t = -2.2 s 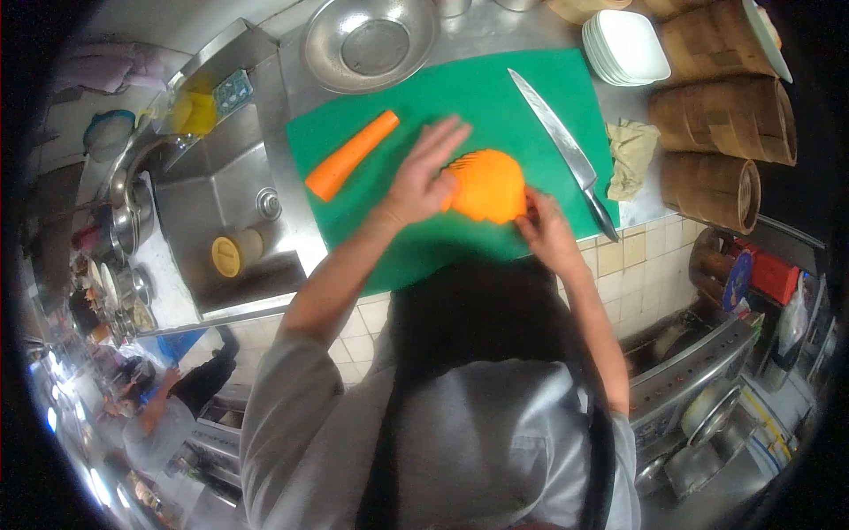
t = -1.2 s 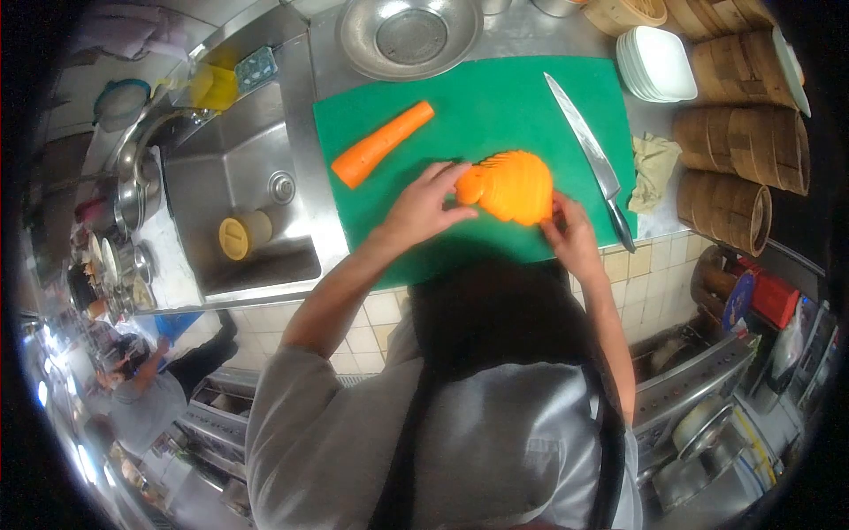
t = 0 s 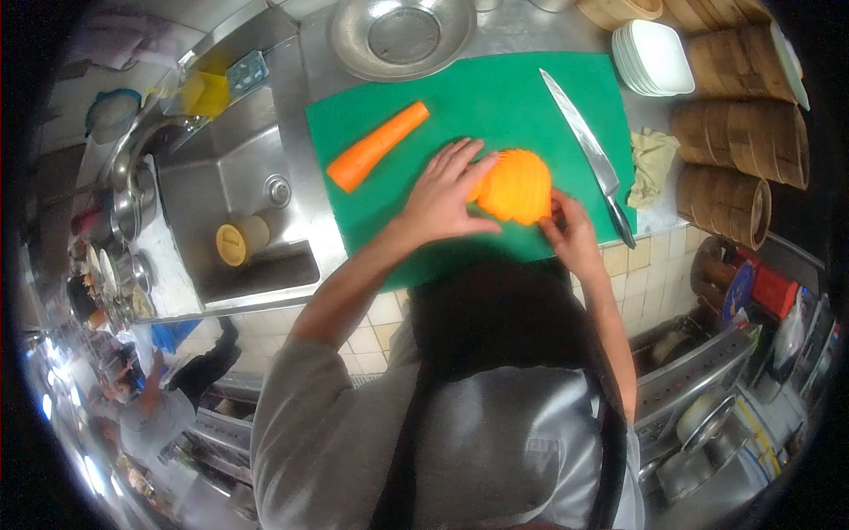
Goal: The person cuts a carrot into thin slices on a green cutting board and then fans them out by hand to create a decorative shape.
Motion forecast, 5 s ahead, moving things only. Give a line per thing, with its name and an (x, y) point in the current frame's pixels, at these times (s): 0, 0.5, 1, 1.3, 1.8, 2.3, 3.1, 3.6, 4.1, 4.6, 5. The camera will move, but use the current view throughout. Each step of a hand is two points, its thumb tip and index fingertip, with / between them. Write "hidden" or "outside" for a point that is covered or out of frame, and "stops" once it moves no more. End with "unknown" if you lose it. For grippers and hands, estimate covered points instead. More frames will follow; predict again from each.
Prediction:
left hand: (497, 228)/(496, 155) (518, 224)/(533, 170) (513, 221)/(525, 167) (515, 228)/(528, 166) (437, 155)/(436, 126) (441, 179)/(433, 159) (469, 213)/(464, 166) (470, 207)/(470, 166) (471, 213)/(469, 171) (464, 212)/(463, 174) (456, 210)/(456, 174)
right hand: (544, 222)/(550, 189) (547, 221)/(552, 190) (547, 220)/(554, 189) (555, 223)/(563, 192) (599, 247)/(603, 230) (591, 249)/(589, 234) (583, 253)/(582, 238) (577, 259)/(576, 243) (578, 260)/(576, 245) stops

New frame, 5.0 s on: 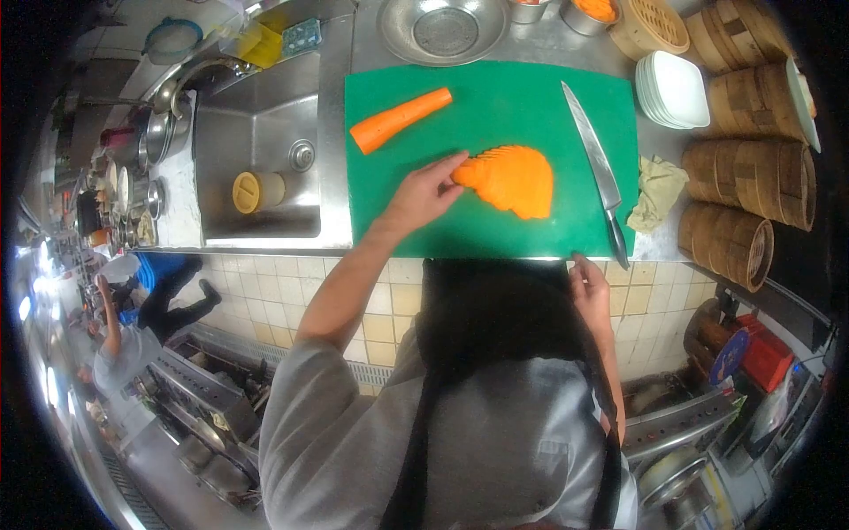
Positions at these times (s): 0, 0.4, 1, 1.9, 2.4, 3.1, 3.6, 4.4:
long chef's knife: (600, 170) (600, 170) (600, 170) (600, 170) (600, 170) (597, 167) (589, 180) (571, 216)
left hand: (458, 189)/(465, 155) (466, 188)/(470, 154) (471, 194)/(476, 158) (493, 286)/(534, 309) outside (491, 225)/(501, 206) (544, 216)/(562, 188) (535, 229)/(550, 209)
right hand: (573, 271)/(575, 258) (573, 271)/(574, 258) (572, 273)/(574, 258) (576, 273)/(576, 262) (588, 279)/(589, 268) (614, 233)/(618, 209) (594, 245)/(604, 215) (565, 255)/(569, 258)

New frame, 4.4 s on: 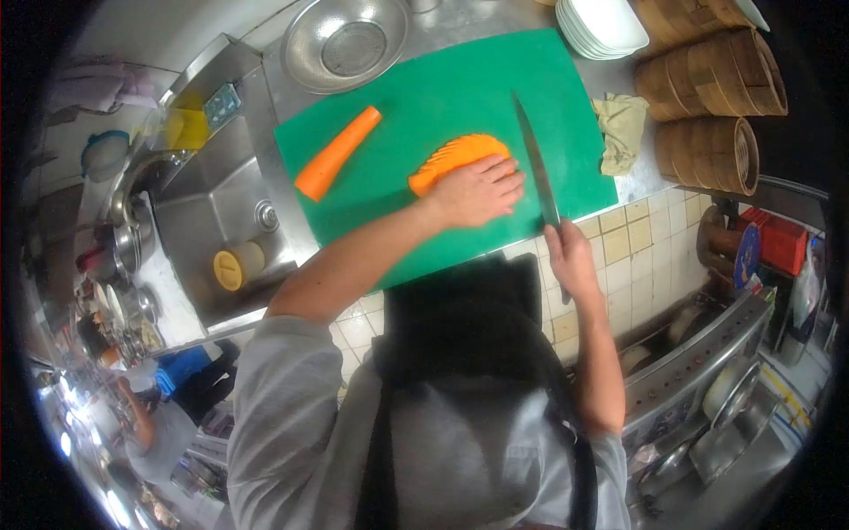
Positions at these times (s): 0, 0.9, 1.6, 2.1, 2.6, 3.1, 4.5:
sliced carrot stack: (466, 162) (484, 170) (487, 170) stops
long chef's knife: (543, 185) (532, 189) (519, 197) (517, 201) (513, 170) (516, 191) (514, 171)
left hand: (509, 213)/(518, 187) (489, 186)/(503, 168) stops
right hand: (549, 228)/(554, 229) (536, 239)/(545, 228) (527, 262)/(532, 250) (521, 271)/(528, 248) (516, 235)/(522, 226) (523, 260)/(530, 248) (518, 238)/(527, 226)

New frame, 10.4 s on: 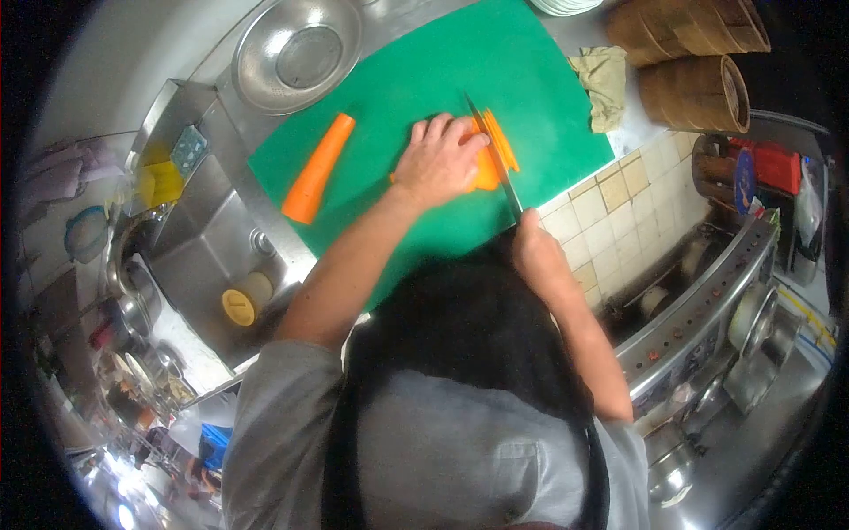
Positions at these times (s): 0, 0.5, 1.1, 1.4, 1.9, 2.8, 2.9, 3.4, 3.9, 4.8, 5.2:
long chef's knife: (501, 170) (499, 159) (494, 154) (498, 166) (492, 154) (493, 156) (493, 158) (498, 169) (489, 148) (488, 153) (494, 168)
right hand: (519, 235)/(525, 223) (522, 224)/(527, 215) (513, 216)/(519, 205) (521, 231)/(528, 222) (507, 218)/(515, 204) (509, 214)/(517, 203) (513, 217)/(522, 206) (521, 231)/(525, 224) (511, 209)/(515, 200) (509, 213)/(516, 205) (518, 235)/(524, 224)

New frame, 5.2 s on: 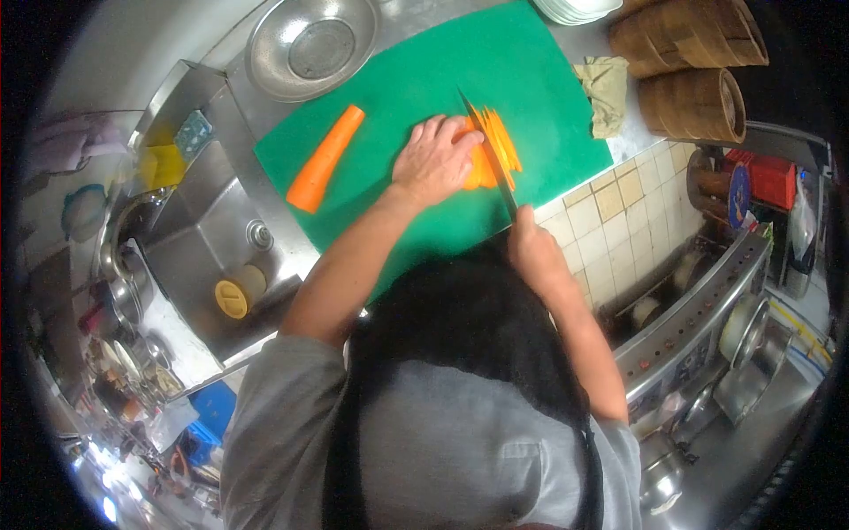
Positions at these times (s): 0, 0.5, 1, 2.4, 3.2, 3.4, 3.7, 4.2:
long chef's knife: (497, 167) (492, 153) (495, 165) (491, 155) (485, 152) (491, 158) (494, 172) (484, 155)
right hand: (519, 233)/(525, 223) (511, 215)/(517, 206) (512, 228)/(519, 219) (509, 215)/(516, 207) (501, 207)/(511, 201) (511, 218)/(518, 213) (511, 233)/(519, 227) (500, 210)/(509, 205)

